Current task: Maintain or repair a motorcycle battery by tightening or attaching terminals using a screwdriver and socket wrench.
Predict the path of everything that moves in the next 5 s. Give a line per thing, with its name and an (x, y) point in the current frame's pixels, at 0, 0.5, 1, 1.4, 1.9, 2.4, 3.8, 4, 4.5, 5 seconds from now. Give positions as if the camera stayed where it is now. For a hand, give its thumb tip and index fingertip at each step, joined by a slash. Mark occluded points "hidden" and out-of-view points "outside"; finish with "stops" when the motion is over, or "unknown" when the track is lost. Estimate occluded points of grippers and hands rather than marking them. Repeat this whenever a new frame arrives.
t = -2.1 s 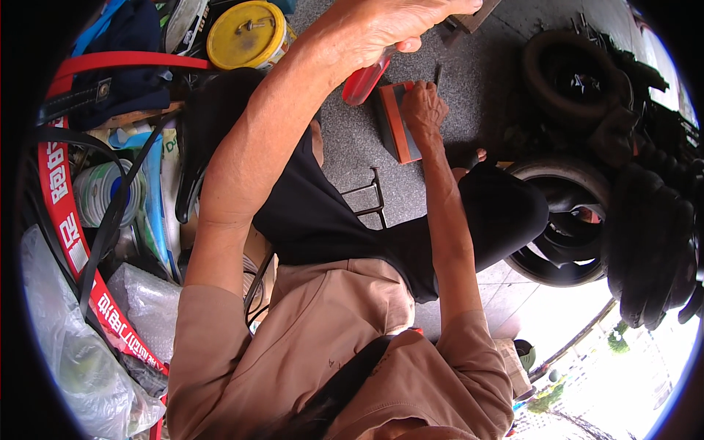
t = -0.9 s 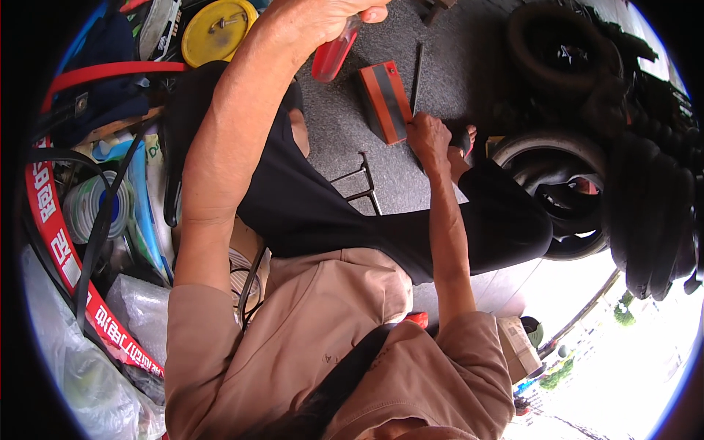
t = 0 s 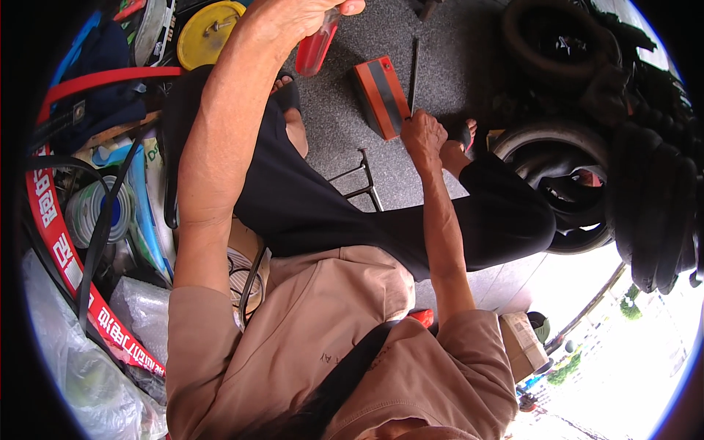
red-handled screwdriver: (327, 27) (333, 25) (355, 22) (367, 20) (413, 54) (489, 372) (447, 383) (480, 341) (345, 66) (345, 73)
metal T-handle socket wrench: (414, 79) (414, 79) (414, 79) (418, 79) (482, 92) (543, 152) (540, 165) (549, 169) (528, 152) (504, 121)
left hand: outside outside (414, 17)/(391, 27) (414, 26)/(403, 38) unknown
right hand: (408, 122)/(413, 125) (430, 126)/(426, 134) (406, 131)/(408, 132) (396, 128)/(400, 130) (456, 83)/(465, 86) (511, 140)/(530, 151) (477, 159)/(501, 155) (483, 153)/(503, 155) (481, 169)/(493, 164) (492, 166)/(483, 151)

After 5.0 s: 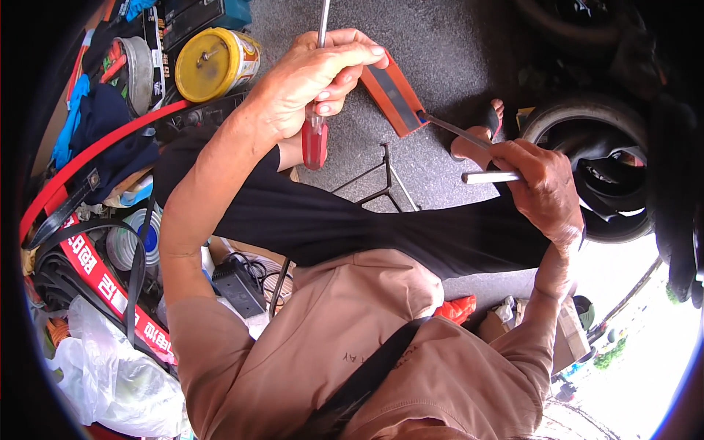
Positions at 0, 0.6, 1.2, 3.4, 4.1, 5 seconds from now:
red-handled screwdriver: (318, 93) (321, 97) (326, 98) hidden (329, 106) (330, 107)
metal T-handle socket wrench: (475, 141) (473, 147) (463, 149) (469, 142) stops
right hand: (506, 165)/(493, 150) (497, 176)/(490, 158) (487, 150)/(474, 120) (495, 154)/(488, 117) (493, 157)/(506, 147) (505, 161)/(501, 137)

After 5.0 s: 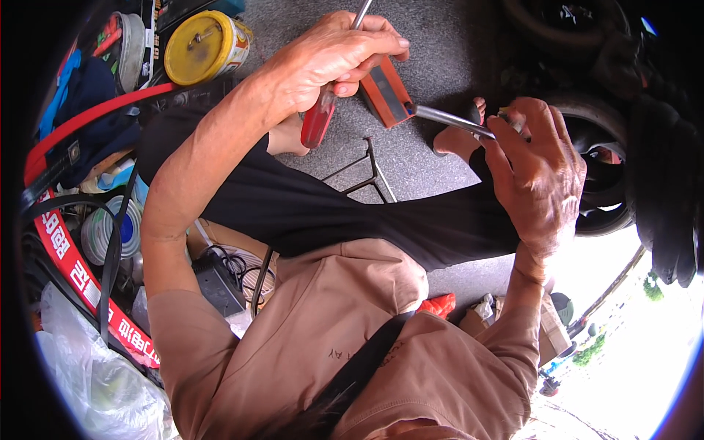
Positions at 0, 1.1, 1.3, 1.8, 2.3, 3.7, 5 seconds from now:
red-handled screwdriver: (332, 84) (333, 85) (335, 85) (332, 76) (319, 64) hidden (343, 18)
metal T-handle socket wrench: (462, 123) (460, 127) (462, 126) (455, 137) (453, 138) (332, 90) (334, 50)
left hand: (405, 45)/(400, 60) (404, 46)/(401, 58) (408, 46)/(401, 57) (411, 31)/(405, 45) outside/(395, 13) (390, 11)/(391, 7) (373, 7)/outside
right hand: (500, 143)/(497, 119) (492, 150)/(500, 133) (488, 148)/(490, 104) (483, 171)/(485, 144) (475, 164)/(479, 144) (415, 111)/(420, 108) (378, 54)/(382, 57)

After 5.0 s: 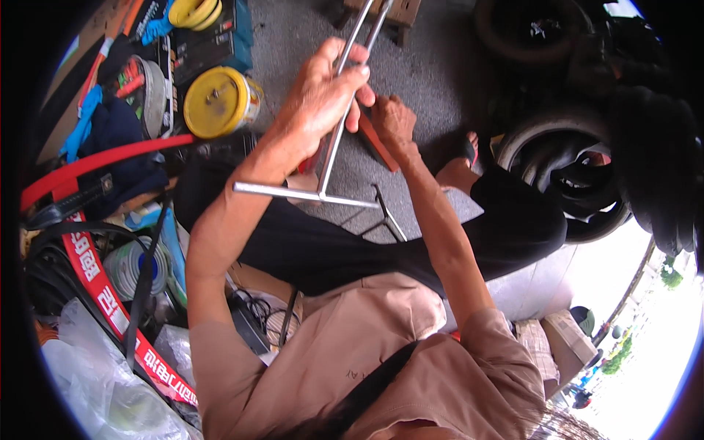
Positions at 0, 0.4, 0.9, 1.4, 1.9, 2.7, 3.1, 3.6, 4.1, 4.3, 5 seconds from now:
red-handled screwdriver: (347, 79) (327, 79) (323, 76) (331, 90) (332, 111) (466, 102) (422, 114) (420, 115) (410, 103) (397, 92) (403, 92)
metal T-handle socket wrench: (342, 108) (364, 76) (353, 79) (358, 102) (337, 93) (317, 124) (292, 131) (295, 137) (300, 133) (300, 130) (304, 127)
left hand: (370, 69)/(364, 60) (379, 65)/(378, 76) (375, 64)/(373, 77) (372, 66)/(374, 81) (334, 62)/(344, 81) (355, 3)/(341, 63) outside/(320, 55) (353, 3)/(328, 56) (357, 6)/(334, 54) (344, 6)/(323, 62) (352, 13)/(327, 67)
right hand: (376, 105)/(379, 107) (367, 108)/(379, 103) (375, 104)/(383, 105) (347, 158)/(353, 162) (351, 167)/(360, 134) (479, 113)/(483, 98) (439, 126)/(439, 116) (437, 126)/(437, 118) (427, 107)/(425, 92) (407, 91)/(403, 68) (416, 88)/(415, 71)

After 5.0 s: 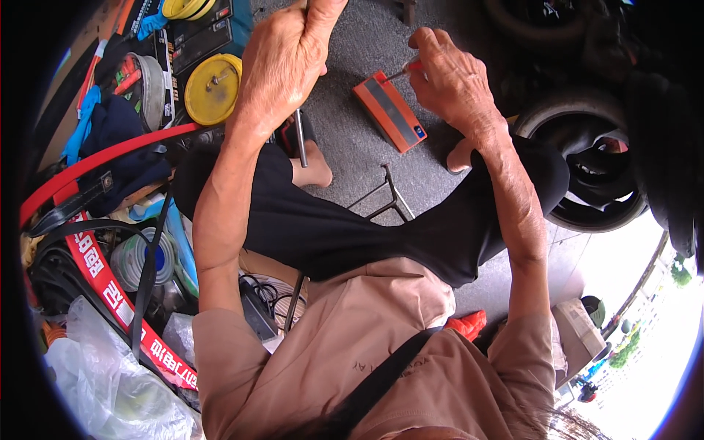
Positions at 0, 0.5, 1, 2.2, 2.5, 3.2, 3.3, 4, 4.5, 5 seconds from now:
red-handled screwdriver: (408, 68) (399, 70) (422, 58) (459, 120) (458, 120) (455, 122) (455, 123) (456, 122) (462, 118) (462, 118)
metal T-handle socket wrench: (298, 108) (295, 108) (293, 111) (316, 107) stops
left hand: outside/(321, 44) outside/(325, 39) outside/(313, 43) outside/(328, 54) outside/(330, 51) outside/(330, 56) outside/(333, 56) outside/(338, 54) stops
right hand: (422, 64)/(420, 46) (412, 60)/(417, 46) (428, 62)/(439, 47) (469, 117)/(477, 111) (469, 116)/(477, 109) (466, 119)/(472, 111) (465, 120)/(471, 111) (465, 119)/(473, 113) (471, 113)/(480, 107) (473, 112)/(482, 105)

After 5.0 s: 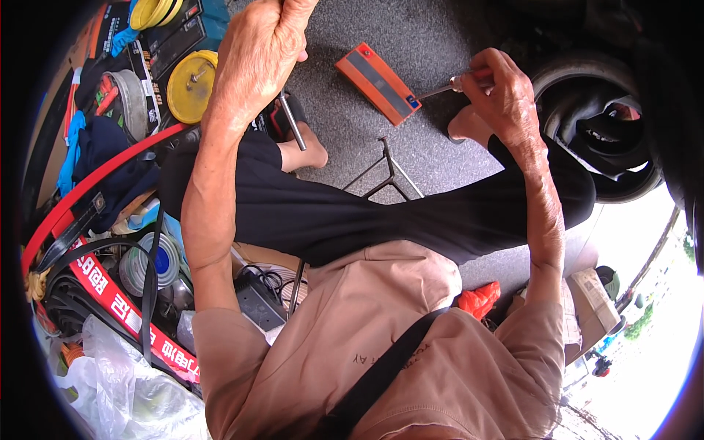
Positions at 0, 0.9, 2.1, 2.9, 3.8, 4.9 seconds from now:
red-handled screwdriver: (454, 85) (447, 92) (444, 94) (438, 87) (427, 99) (440, 95)
right hand: (466, 78)/(475, 69) (458, 91)/(463, 78) (453, 97)/(460, 85) (448, 83)/(449, 67) (446, 107)/(433, 99) (449, 97)/(454, 84)

